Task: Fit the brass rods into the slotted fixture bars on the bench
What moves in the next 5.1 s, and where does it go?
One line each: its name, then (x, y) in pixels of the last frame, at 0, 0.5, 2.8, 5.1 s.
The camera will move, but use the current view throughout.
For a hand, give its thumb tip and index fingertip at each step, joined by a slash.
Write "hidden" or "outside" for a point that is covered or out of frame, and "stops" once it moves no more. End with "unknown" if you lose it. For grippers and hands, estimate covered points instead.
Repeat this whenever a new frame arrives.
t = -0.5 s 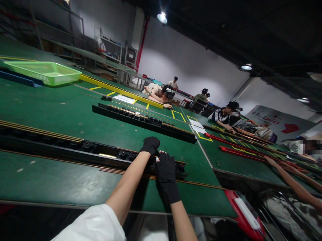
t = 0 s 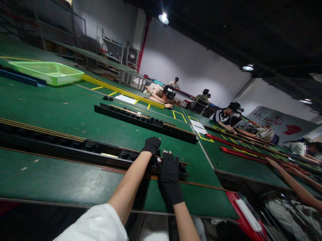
left hand: (163, 145)/(160, 140) (162, 141)/(158, 144) (164, 146)/(160, 147) (163, 149)/(162, 145)

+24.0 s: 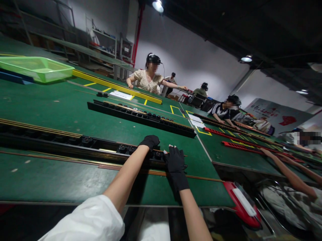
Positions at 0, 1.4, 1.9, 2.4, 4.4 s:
right hand: (166, 152)/(169, 147) (174, 153)/(176, 148) (173, 153)/(176, 148) (178, 155)/(181, 149) (169, 154)/(172, 148)

